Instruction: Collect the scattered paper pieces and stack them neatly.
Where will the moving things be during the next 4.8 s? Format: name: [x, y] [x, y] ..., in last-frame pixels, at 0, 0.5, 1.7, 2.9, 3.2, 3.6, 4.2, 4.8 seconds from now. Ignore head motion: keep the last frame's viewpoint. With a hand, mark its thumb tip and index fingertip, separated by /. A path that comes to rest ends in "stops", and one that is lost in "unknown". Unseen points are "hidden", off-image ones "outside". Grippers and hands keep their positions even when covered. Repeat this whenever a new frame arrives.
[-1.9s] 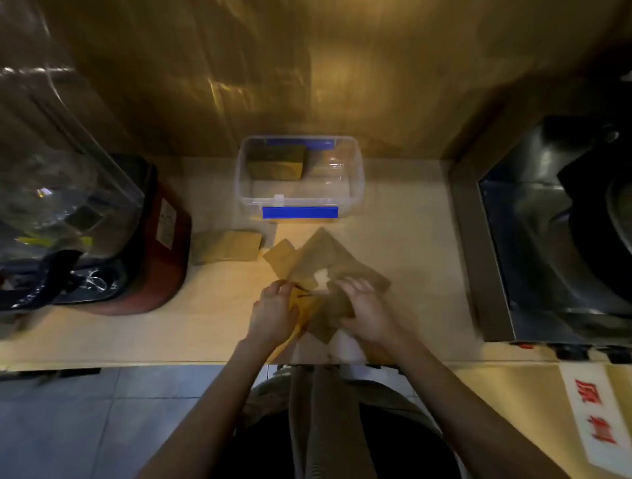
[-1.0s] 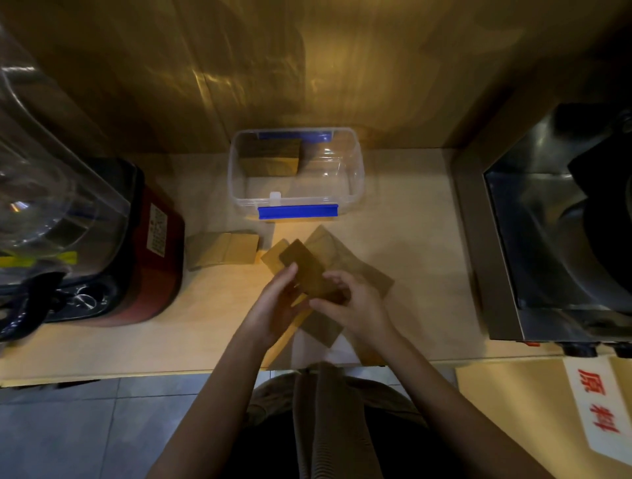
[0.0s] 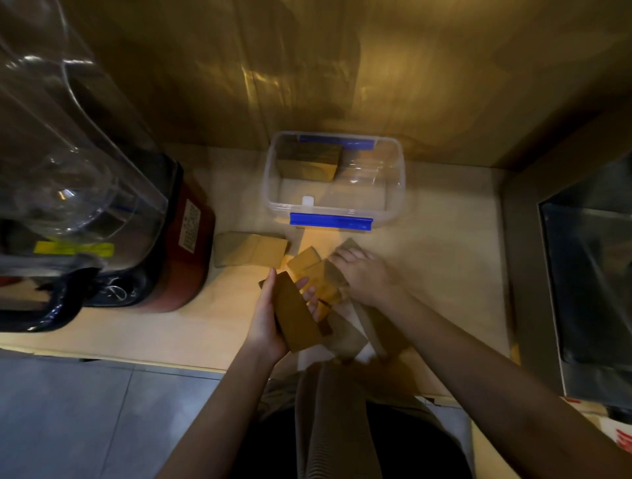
stack of brown paper pieces: [294, 311] [306, 312] [326, 307] [303, 311] [307, 309] [294, 331] [274, 364] [300, 359]
brown paper piece: [348, 253] [348, 253] [348, 253] [360, 258] [325, 273] hidden hidden hidden
brown paper piece: [343, 336] [343, 336] [343, 336] [343, 336] [343, 336] [334, 331] [322, 324] [368, 319]
left hand: [278, 270]/[314, 276] [286, 271]/[325, 278] [320, 281]/[346, 285] [290, 273]/[314, 274] [284, 275]/[323, 275] [289, 291]/[302, 294] [265, 324]/[280, 325] [293, 319]/[310, 322]
right hand: [336, 286]/[329, 252] [391, 295]/[406, 269] [320, 336]/[336, 303] [362, 277]/[374, 265] [323, 302]/[334, 287] [316, 335]/[313, 327] [329, 348]/[339, 319] [359, 343]/[385, 321]

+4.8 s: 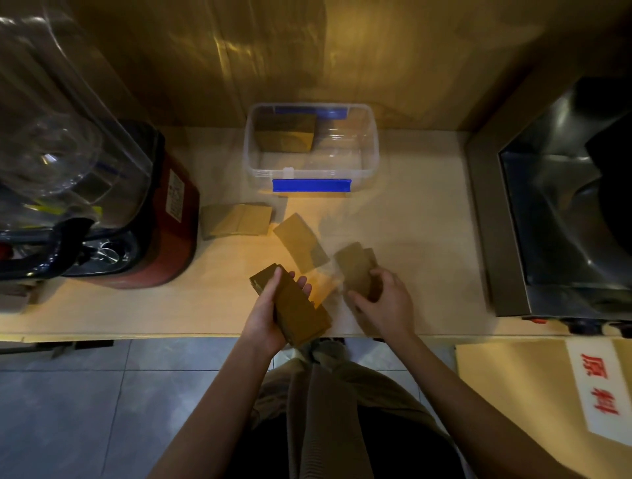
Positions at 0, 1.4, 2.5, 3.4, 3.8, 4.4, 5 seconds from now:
stack of brown paper pieces: [293, 306] [309, 266] [284, 264] [265, 273] [278, 253] [314, 244] [332, 250]
brown paper piece: [371, 286] [358, 255] hidden hidden hidden hidden hidden
left hand: [284, 269]/[300, 273] [301, 233]/[322, 240] [274, 237]/[296, 239] [240, 241]/[267, 242] [255, 233]/[293, 232] [317, 228]/[323, 218] [312, 256]/[300, 237]
right hand: [348, 290]/[370, 271] [353, 268]/[366, 252] [298, 247]/[308, 248] [301, 246]/[313, 230] [279, 272]/[285, 244] [339, 262]/[330, 262] [353, 259]/[351, 238]

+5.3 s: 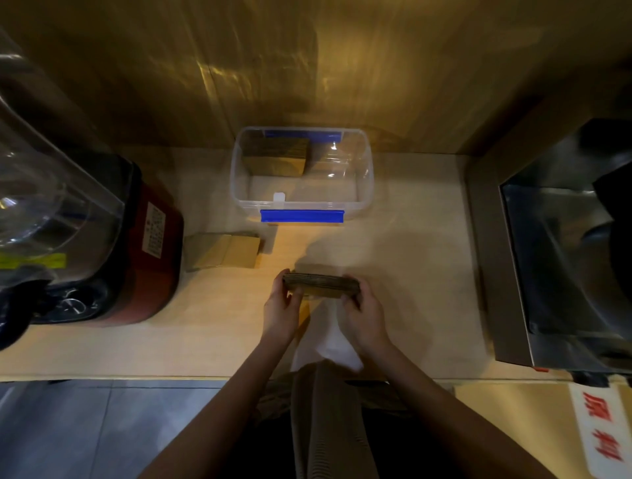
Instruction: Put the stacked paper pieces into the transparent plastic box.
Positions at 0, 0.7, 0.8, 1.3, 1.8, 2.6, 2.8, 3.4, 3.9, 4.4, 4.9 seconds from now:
stack of brown paper pieces: [321, 284] [313, 282] [305, 281] [226, 253] [220, 252] [233, 262] [252, 265] [314, 291] [311, 287] [313, 283] [311, 278]
left hand: [299, 289]/[291, 268] [286, 286]/[287, 274] [277, 288]/[277, 283] [191, 260]/[192, 262] [199, 259]/[179, 258] [222, 266]/[210, 269] [241, 285]/[222, 271] [297, 308]/[277, 265] [302, 302]/[273, 258] [292, 301]/[283, 264] [291, 294]/[271, 257]
right hand: [346, 295]/[347, 272] [339, 287]/[341, 266] [330, 285]/[332, 269] [251, 245]/[255, 248] [242, 238]/[245, 239] [244, 255]/[248, 250] [268, 268]/[267, 255] [325, 311]/[334, 276] [326, 301]/[338, 265] [328, 296]/[344, 260] [328, 296]/[343, 258]

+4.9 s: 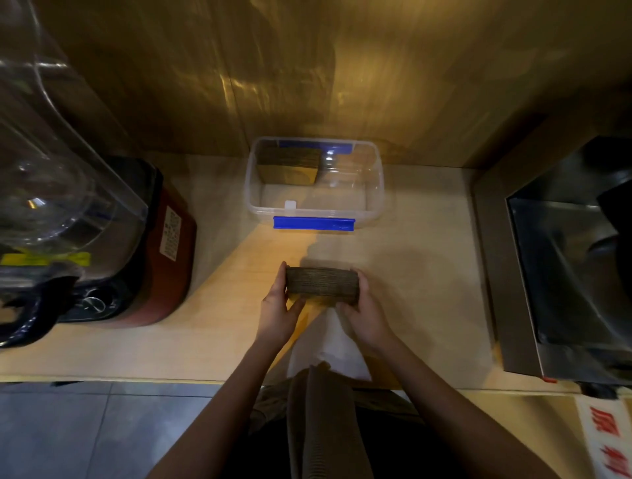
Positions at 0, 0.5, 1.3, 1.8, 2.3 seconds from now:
stack of brown paper pieces: [322, 284] [322, 267] [296, 180] stops
left hand: [302, 300]/[283, 262] [298, 280]/[287, 245] [273, 186]/[266, 158] [271, 194]/[265, 154] [277, 185]/[263, 154]
right hand: [339, 302]/[353, 265] [339, 286]/[345, 261] [305, 199]/[314, 180] [297, 200]/[311, 166] [316, 160]/[308, 168]

